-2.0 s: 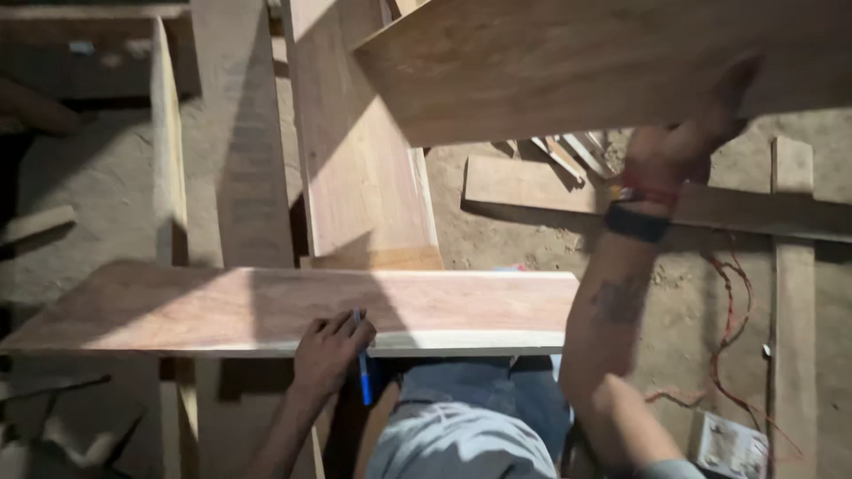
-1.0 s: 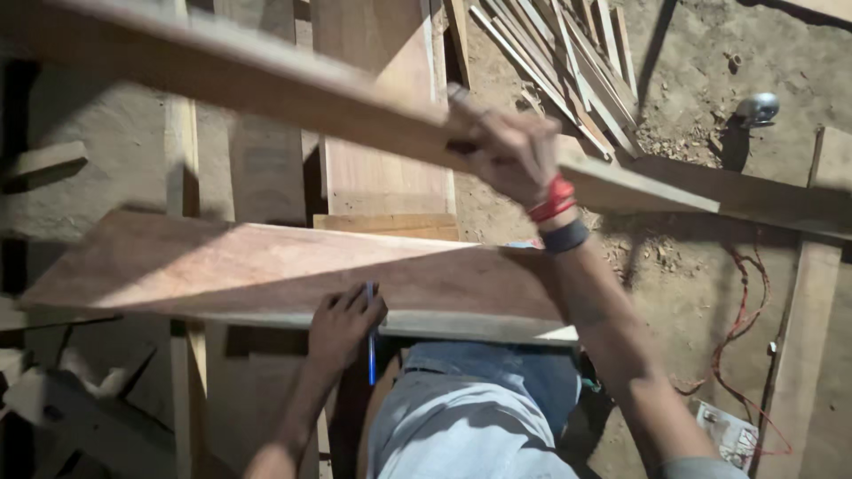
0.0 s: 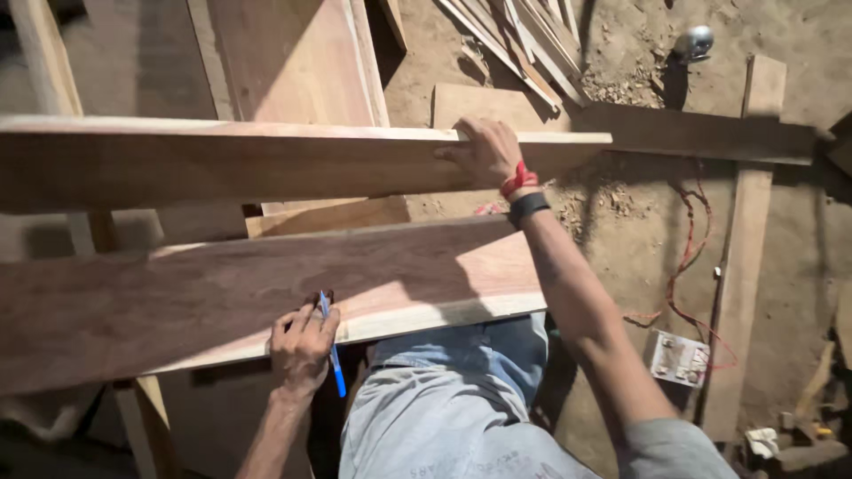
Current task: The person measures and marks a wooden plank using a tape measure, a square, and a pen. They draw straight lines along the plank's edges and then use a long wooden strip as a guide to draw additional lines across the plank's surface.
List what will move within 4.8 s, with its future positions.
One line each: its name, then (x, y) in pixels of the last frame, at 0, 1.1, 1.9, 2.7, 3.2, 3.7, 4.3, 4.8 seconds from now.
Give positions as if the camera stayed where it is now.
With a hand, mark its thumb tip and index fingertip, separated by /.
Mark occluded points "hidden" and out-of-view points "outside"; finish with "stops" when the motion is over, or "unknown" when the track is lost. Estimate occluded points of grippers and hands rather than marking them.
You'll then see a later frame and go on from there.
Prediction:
light tan wooden plank: (286, 160) (325, 202) (365, 234) (334, 143) (315, 134) (350, 133) (352, 150) (339, 183)
reddish plank with pale edge: (273, 295) (294, 297) (336, 302) (305, 301) (303, 297) stops
left hand: (328, 321)/(336, 309) (329, 317)/(334, 311) (341, 325)/(346, 311) (342, 343)/(347, 326) (332, 348)/(345, 327) (338, 345)/(346, 325) (338, 340)/(347, 320) (341, 329)/(347, 315)
right hand: (437, 154)/(462, 138) (427, 218)/(439, 211) (426, 258)/(427, 247) (413, 128)/(424, 105) (437, 217)/(423, 160) (446, 179)/(422, 143) (466, 151)/(452, 133) (453, 172)/(437, 153)

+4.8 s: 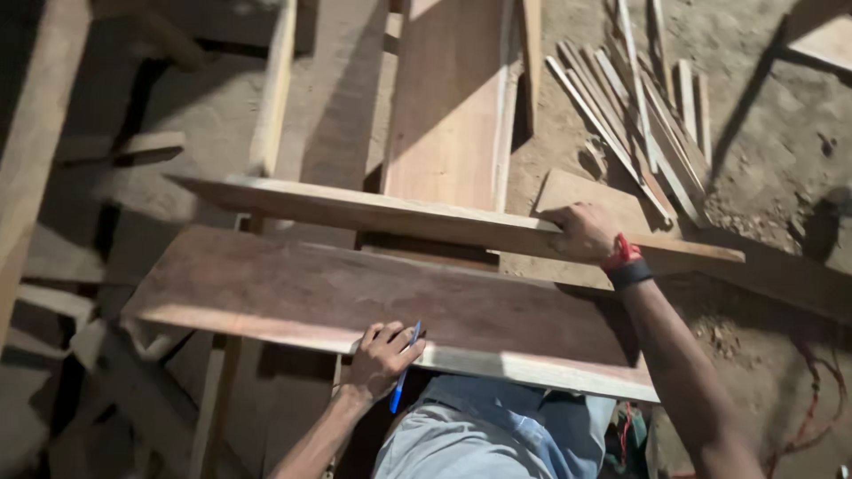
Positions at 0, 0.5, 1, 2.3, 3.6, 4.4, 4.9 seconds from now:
light tan wooden plank: (446, 224) (415, 212) (424, 216) (466, 245) (433, 227) (421, 233) (454, 257)
reddish plank with pale edge: (393, 310) (391, 298) (415, 286) (448, 264) (429, 248) (418, 269) (440, 306)
blue pen: (406, 369) (396, 346) (404, 307) (443, 290) (377, 236) (362, 264) (356, 322)
left hand: (412, 351)/(421, 340) (405, 328)/(423, 315) (405, 304)/(429, 276) (449, 280)/(469, 247) (379, 227)/(381, 224) (356, 241)/(368, 225) (362, 306)/(360, 277)
right hand: (551, 240)/(540, 220) (664, 250)/(667, 226) (693, 240)/(675, 239) (762, 302)/(718, 290) (737, 273)/(722, 265) (706, 276)/(691, 274) (713, 351)/(698, 316)

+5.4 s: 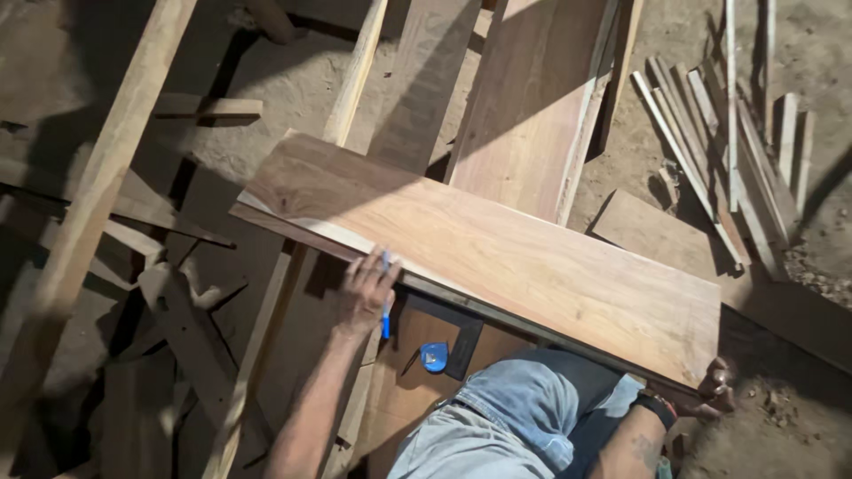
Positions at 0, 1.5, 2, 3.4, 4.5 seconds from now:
light tan wooden plank: (486, 255) (507, 209) (504, 233) (513, 209) (484, 193)
reddish plank with pale edge: (463, 303) (492, 230) (494, 250) (500, 227) (475, 210)
blue pen: (386, 295) (421, 188) (406, 210) (426, 189) (437, 190)
left hand: (388, 290)/(397, 261) (422, 191)/(438, 172) (409, 209)/(431, 194) (438, 169)/(448, 167) (441, 195)/(464, 173)
right hand: (743, 418)/(737, 384) (773, 323)/(756, 312) (785, 322)/(766, 313) (745, 327)/(745, 321) (712, 328)/(704, 322)

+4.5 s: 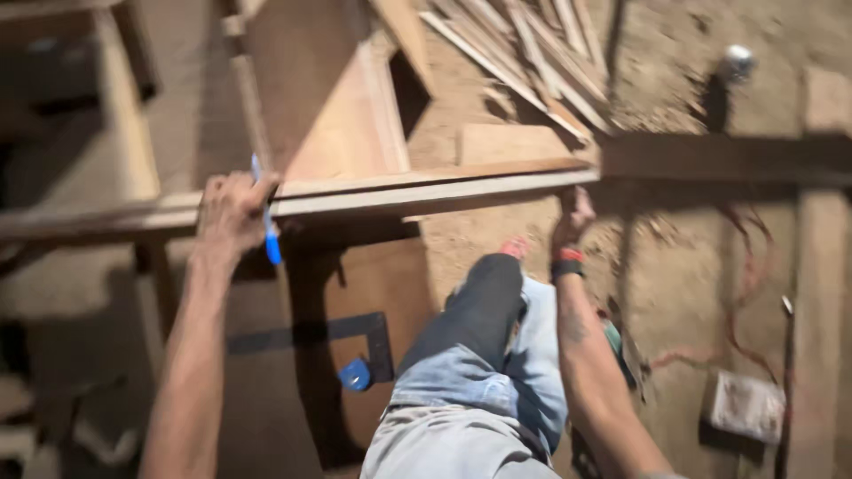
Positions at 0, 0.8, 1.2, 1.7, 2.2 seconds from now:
light tan wooden plank: (313, 189) (306, 195) (287, 178) stops
reddish plank with pale edge: (313, 210) (306, 219) (288, 204) stops
blue pen: (265, 213) (281, 229) (368, 308) (512, 279) (413, 321)
blue tape measure: (355, 375) (355, 375) (355, 375) (362, 349) (374, 332)
left hand: (274, 214)/(279, 183) (316, 224)/(287, 180) (379, 279)/(389, 281) (373, 354)/(355, 326) (388, 341)/(371, 311)
right hand: (572, 188)/(567, 185) (587, 156)/(588, 142) (492, 237)/(504, 206) (497, 264)/(487, 259) (399, 337)/(395, 313)

